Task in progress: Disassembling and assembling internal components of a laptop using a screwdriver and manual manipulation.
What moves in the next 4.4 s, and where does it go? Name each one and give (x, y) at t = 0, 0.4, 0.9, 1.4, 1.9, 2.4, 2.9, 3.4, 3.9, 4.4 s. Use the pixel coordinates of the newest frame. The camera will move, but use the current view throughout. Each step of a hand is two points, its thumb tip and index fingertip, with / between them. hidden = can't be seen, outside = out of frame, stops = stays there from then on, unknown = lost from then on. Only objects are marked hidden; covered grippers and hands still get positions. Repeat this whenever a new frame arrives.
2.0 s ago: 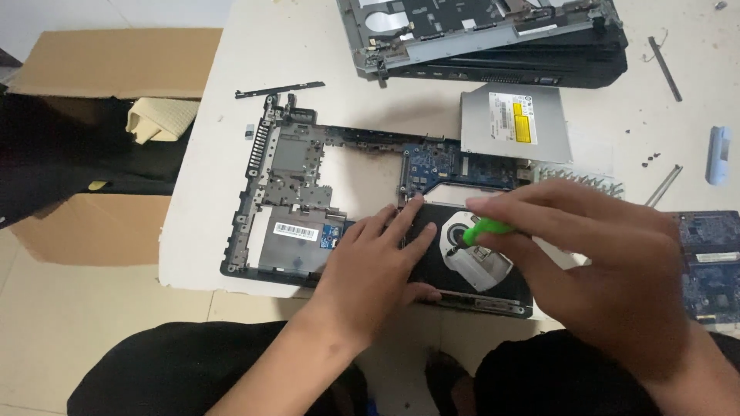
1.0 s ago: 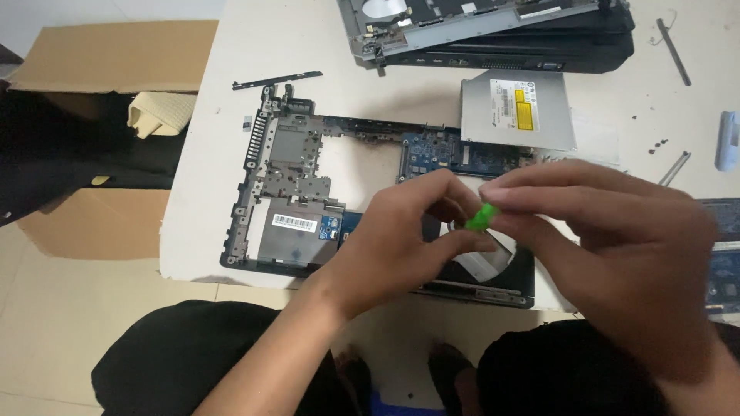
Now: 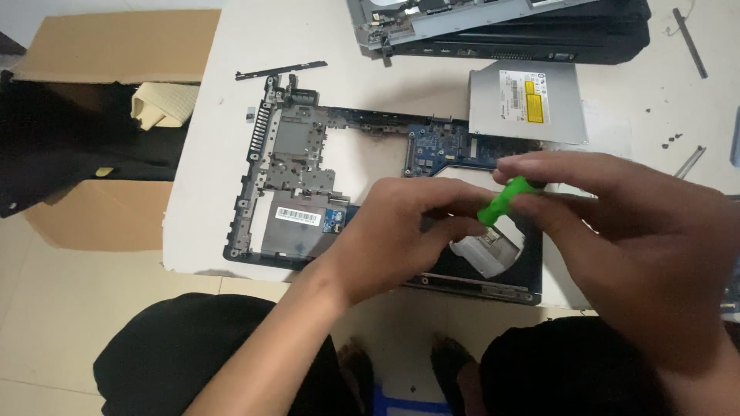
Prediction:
green-handled screwdriver: (495, 209) (494, 210) (495, 212) (497, 212) (497, 213) (497, 215) (499, 217) (498, 216) (507, 214) (515, 208)
left hand: (474, 228)/(501, 203) (478, 227)/(499, 206) (478, 231)/(501, 207) (443, 251)/(462, 230) (447, 249)/(459, 231) (449, 237)/(451, 241) (436, 256)/(454, 230) (452, 233)/(450, 234) (429, 233)/(455, 233) (460, 246)/(457, 228)
right hand: (518, 196)/(522, 169) (520, 204)/(523, 173) (520, 206)/(525, 174) (523, 208)/(530, 177) (519, 212)/(523, 175) (518, 212)/(527, 181) (516, 217)/(535, 185) (522, 215)/(537, 172) (528, 209)/(551, 180) (547, 188)/(579, 160)

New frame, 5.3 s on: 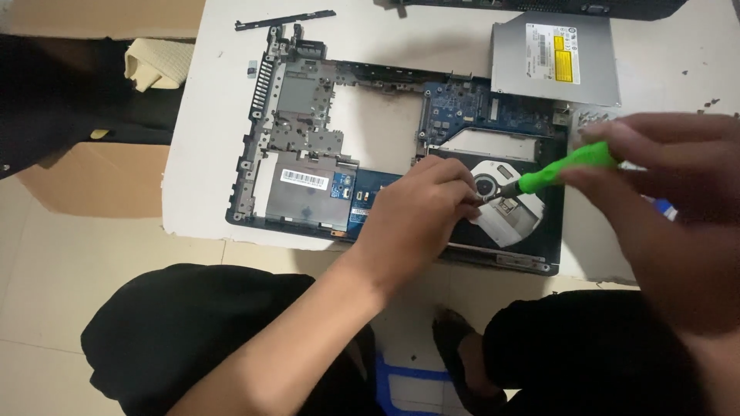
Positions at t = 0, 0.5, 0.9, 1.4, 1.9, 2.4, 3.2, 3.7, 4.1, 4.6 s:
green-handled screwdriver: (540, 179) (537, 185) (543, 181) (543, 182) (523, 192) (528, 187) (514, 175) (516, 173) (517, 167) (527, 170)
left hand: (475, 212)/(472, 202) (468, 229)/(469, 197) (470, 221)/(472, 205) (469, 221)/(478, 203) (470, 228)/(480, 199) (516, 206)/(540, 175) (526, 206)/(513, 174) (517, 200)/(525, 172) (516, 197)/(538, 161) (528, 201)/(510, 182)
right hand: (570, 177)/(606, 133) (564, 182)/(592, 147) (581, 171)/(621, 130) (573, 177)/(597, 141) (547, 192)/(575, 173) (541, 171)/(565, 162) (531, 160)/(537, 143) (515, 174)/(517, 140) (537, 162)/(529, 124) (503, 171)/(524, 145)

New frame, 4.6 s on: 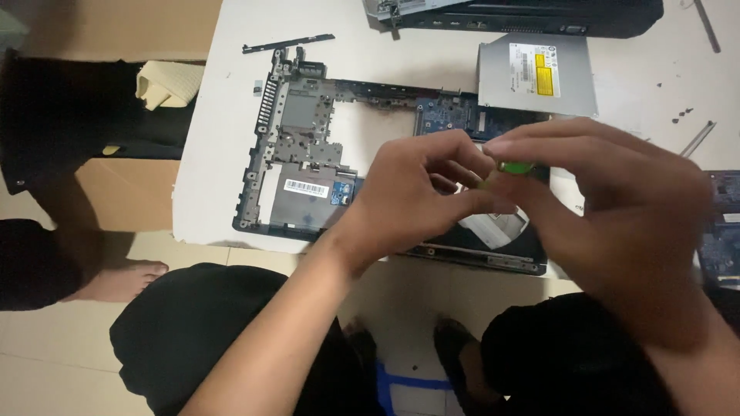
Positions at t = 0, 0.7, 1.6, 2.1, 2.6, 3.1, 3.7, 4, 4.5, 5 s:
green-handled screwdriver: (504, 173) (489, 179) (495, 179) (490, 185) (494, 183) (510, 180) (504, 177) (502, 173) (504, 184) (506, 182)
left hand: (508, 201)/(492, 185) (502, 210)/(483, 177) (511, 207)/(500, 183) (510, 212)/(496, 182) (517, 218)/(501, 183) (497, 191)/(527, 166) (506, 205)/(511, 176) (504, 199)/(515, 174) (509, 225)/(495, 189) (487, 214)/(496, 201)
right hand: (483, 174)/(499, 150) (499, 161)/(497, 144) (499, 175)/(498, 148) (506, 181)/(494, 148) (504, 161)/(507, 142) (535, 167)/(527, 144) (518, 183)/(513, 144) (529, 161)/(500, 122) (503, 178)/(508, 146) (517, 185)/(525, 124)

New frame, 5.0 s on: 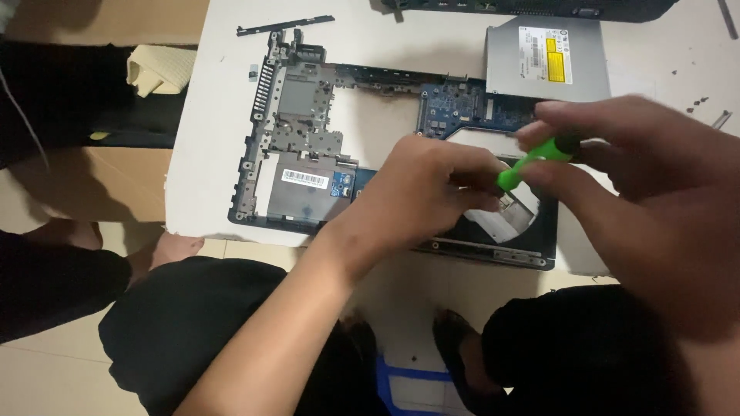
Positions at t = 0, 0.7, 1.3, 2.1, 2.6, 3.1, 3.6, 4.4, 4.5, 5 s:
green-handled screwdriver: (519, 172) (519, 167) (539, 160) outside outside outside outside outside outside (627, 89)
left hand: (497, 206)/(507, 193) (446, 207)/(471, 191) (458, 203)/(466, 203) (555, 206)/(554, 199) (607, 218)/(604, 195) (516, 211)/(521, 181) (626, 257)/(572, 210) (624, 251)/(593, 216) (589, 242)/(564, 229) (513, 183)/(479, 123)
right hand: (532, 176)/(544, 110) (539, 155)/(548, 110) (566, 140)/(599, 89) unknown

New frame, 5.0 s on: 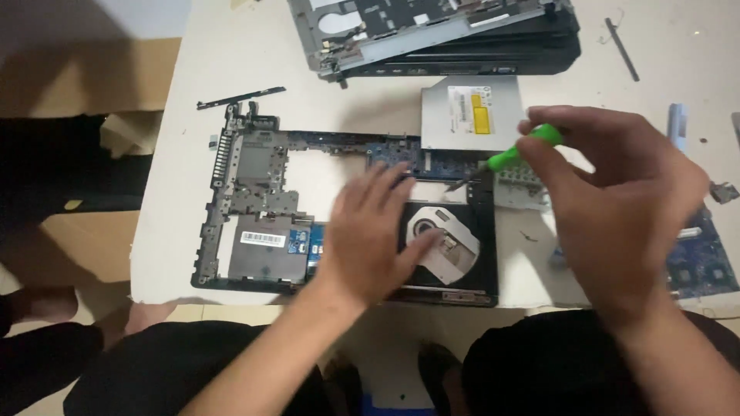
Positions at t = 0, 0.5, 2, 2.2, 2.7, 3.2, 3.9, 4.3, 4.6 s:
green-handled screwdriver: (503, 159) (499, 172) (493, 176) (493, 176) (491, 176) (490, 177) (481, 183) (446, 181) (440, 178)
left hand: (442, 232)/(410, 179) (449, 241)/(411, 177) (443, 239)/(409, 187) (444, 240)/(408, 188) (442, 240)/(409, 189) (443, 240)/(410, 188) (441, 241)/(429, 206) (443, 241)/(430, 202) (444, 241)/(423, 194)
right hand: (517, 145)/(545, 118) (525, 154)/(546, 128) (516, 153)/(532, 132) (516, 154)/(529, 129) (517, 155)/(528, 128) (517, 159)/(527, 131) (501, 175)/(515, 142) (453, 160)/(465, 137) (431, 142)/(453, 126)

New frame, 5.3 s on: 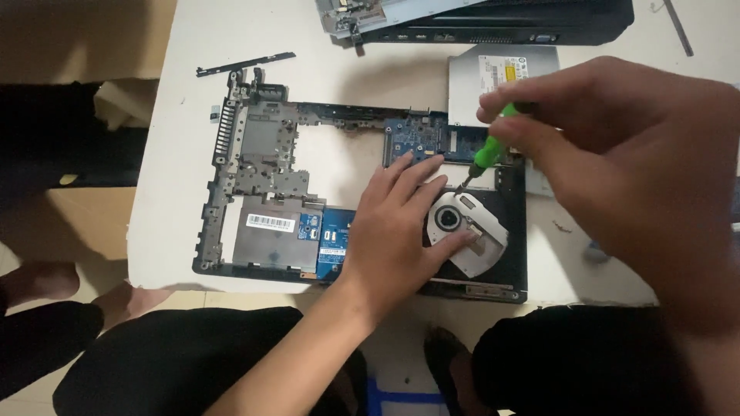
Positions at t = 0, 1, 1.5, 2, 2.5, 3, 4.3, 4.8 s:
left hand: (471, 232)/(447, 177) (471, 232)/(452, 179) (472, 234)/(449, 171) (489, 168)/(511, 150) (495, 171)/(499, 158) (499, 177)/(493, 162) (518, 181)/(496, 158) (515, 187)/(506, 149)
right hand: (494, 117)/(498, 94) (481, 130)/(519, 106) (508, 135)/(485, 107) (507, 131)/(525, 104) (512, 129)/(542, 106) (517, 134)/(524, 109) (503, 138)/(519, 113) (508, 133)/(523, 100)

